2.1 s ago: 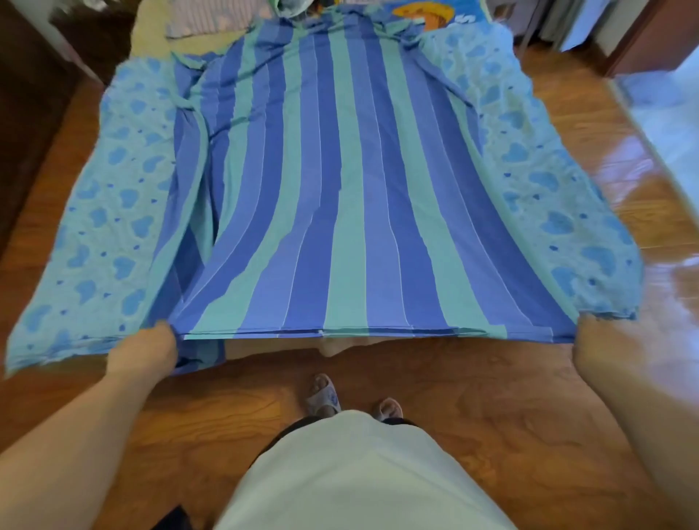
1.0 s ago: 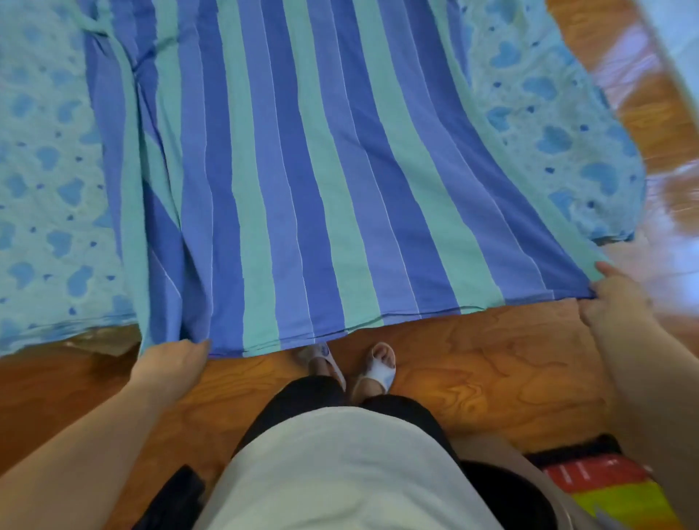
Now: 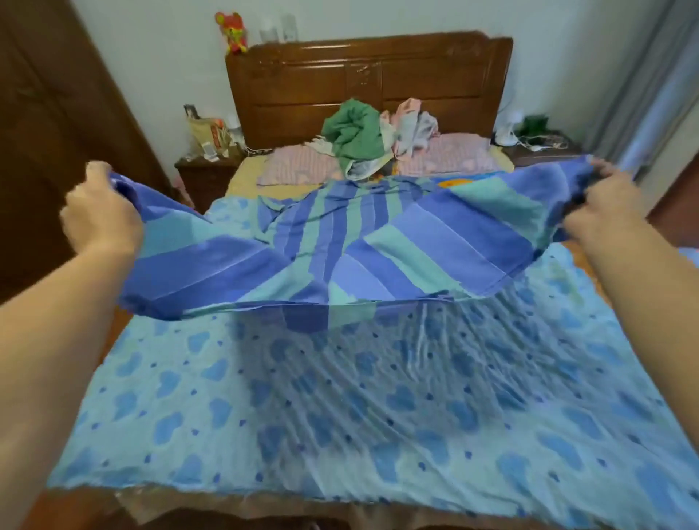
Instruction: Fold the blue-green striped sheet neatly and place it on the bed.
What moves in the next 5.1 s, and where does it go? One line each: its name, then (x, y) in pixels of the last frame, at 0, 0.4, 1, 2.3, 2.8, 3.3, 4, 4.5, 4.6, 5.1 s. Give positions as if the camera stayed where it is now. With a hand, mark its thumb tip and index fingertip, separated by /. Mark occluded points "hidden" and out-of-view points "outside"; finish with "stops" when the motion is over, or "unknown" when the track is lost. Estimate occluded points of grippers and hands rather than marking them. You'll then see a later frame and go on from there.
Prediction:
blue-green striped sheet: (349, 246) (358, 278) (366, 307) (313, 340) (378, 346) (392, 342) (385, 341) (384, 341) (383, 340) (385, 333)

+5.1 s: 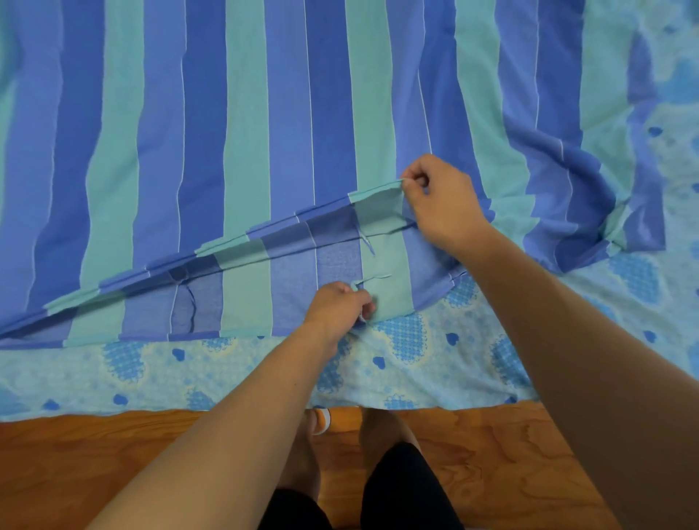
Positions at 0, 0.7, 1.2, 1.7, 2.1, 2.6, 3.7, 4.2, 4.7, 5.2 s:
blue-green striped sheet: (317, 142) (319, 153) (318, 142) (318, 129) (306, 136) (346, 158) (456, 170) (417, 187) (297, 202) (260, 195)
left hand: (371, 297)/(359, 296) (359, 292)/(371, 243) (369, 240)/(363, 247) (275, 223)/(269, 178) (268, 298)/(279, 290) (339, 339)/(342, 309) (357, 342)/(370, 317) (365, 346)/(354, 328) (192, 331)/(201, 304) (100, 328)/(108, 312)
right hand: (411, 179)/(405, 183) (409, 182)/(400, 187) (408, 163)/(400, 167) (420, 158)/(411, 161) (429, 268)/(420, 271) (594, 255)/(592, 254) (653, 289)/(697, 258) (645, 303)/(656, 274) (375, 333)/(369, 319) (303, 326)/(309, 311)

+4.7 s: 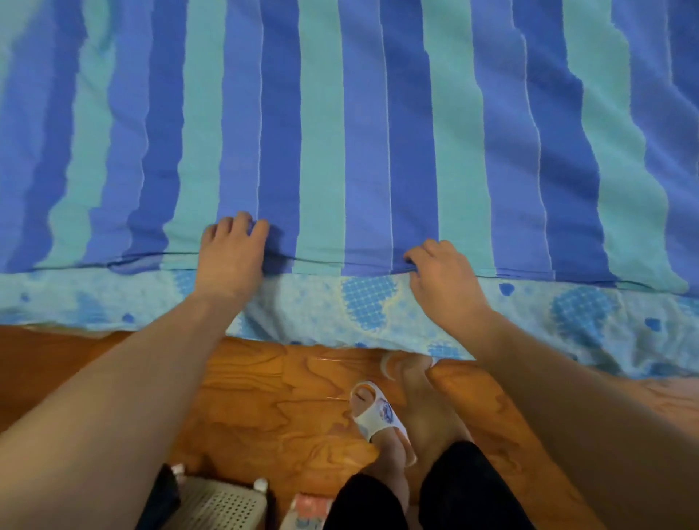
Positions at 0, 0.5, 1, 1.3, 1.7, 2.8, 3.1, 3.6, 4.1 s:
blue-green striped sheet: (349, 137) (314, 129) (244, 132) (206, 136) (211, 146) (234, 146) (182, 146) (126, 139) (129, 149)
left hand: (244, 259)/(253, 236) (167, 248)/(174, 233) (180, 267)/(183, 244) (141, 264)/(151, 251) (138, 257)/(148, 259) (209, 278)/(216, 271) (48, 267)/(49, 274) outside outside
right hand: (419, 277)/(413, 264) (348, 263)/(354, 251) (323, 264)/(304, 238) (329, 273)/(317, 261) (343, 268)/(331, 257) (326, 287)/(313, 282) (206, 271)/(202, 279) (236, 252)/(233, 249) (295, 262)/(289, 259)

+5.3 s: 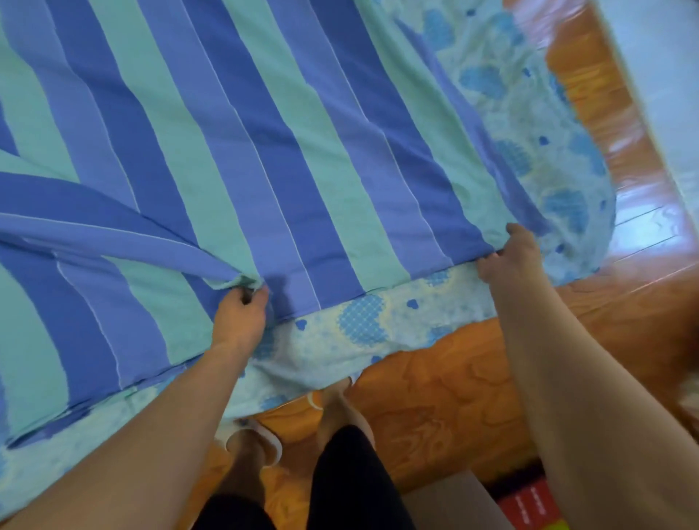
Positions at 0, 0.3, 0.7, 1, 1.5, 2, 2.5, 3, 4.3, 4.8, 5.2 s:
blue-green striped sheet: (229, 175) (222, 162) hidden hidden hidden hidden hidden hidden hidden hidden hidden
left hand: (263, 285)/(261, 304) (205, 282)/(198, 300) unknown
right hand: (501, 221)/(495, 223) (516, 197)/(497, 194) (112, 22)/(124, 79) unknown

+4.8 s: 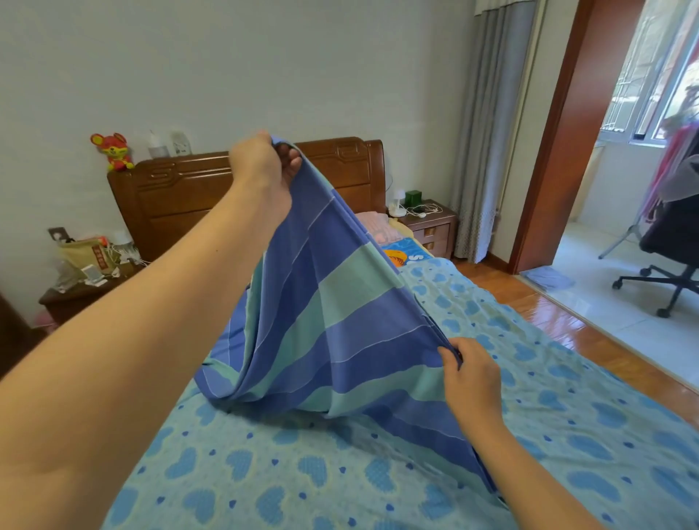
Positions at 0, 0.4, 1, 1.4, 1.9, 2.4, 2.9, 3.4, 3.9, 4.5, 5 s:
blue-green striped sheet: (322, 317) (305, 347) (326, 341) (343, 361) (339, 353) (331, 349) (329, 361) (336, 369) (330, 363) stops
left hand: (268, 145)/(278, 141) (148, 235)/(171, 228) (309, 374)/(311, 372) (326, 303)/(326, 301) (330, 258)/(336, 262) (314, 265)/(319, 267) (284, 282)/(290, 277) (305, 323)/(306, 320) (287, 305)/(287, 300) (283, 301)/(286, 298) (274, 298)/(278, 297)
right hand: (446, 349)/(446, 353) (426, 368)/(418, 369) (384, 402)/(380, 402) (420, 440)/(433, 443) (431, 453)/(423, 452) (415, 401)/(426, 420) (432, 447)/(431, 450) (456, 465)/(458, 458) (467, 492)/(450, 472) (473, 478)/(453, 430) (478, 477)/(439, 425)

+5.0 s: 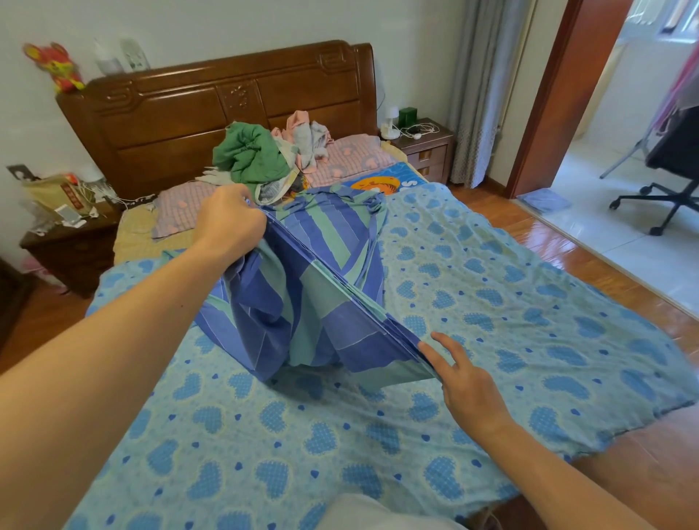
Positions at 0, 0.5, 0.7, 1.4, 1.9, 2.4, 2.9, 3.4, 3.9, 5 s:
blue-green striped sheet: (306, 284) (316, 288) (329, 291) (318, 297) (314, 286) (326, 317) (374, 302) (420, 361) (422, 363) (443, 363)
left hand: (242, 220)/(247, 218) (284, 240)/(285, 237) (306, 274)/(305, 273) (281, 316)/(290, 314) (282, 331)/(296, 331) (332, 468)/(318, 460) (221, 367)/(234, 362) outside outside outside
right hand: (460, 385)/(424, 341) (450, 365)/(445, 374) (455, 382)/(453, 386) (473, 413)/(476, 419) (492, 433)/(491, 435) (546, 352)/(539, 344) (599, 347)/(598, 346) (617, 396)/(617, 397) (633, 400)/(621, 390) (637, 384)/(617, 377)

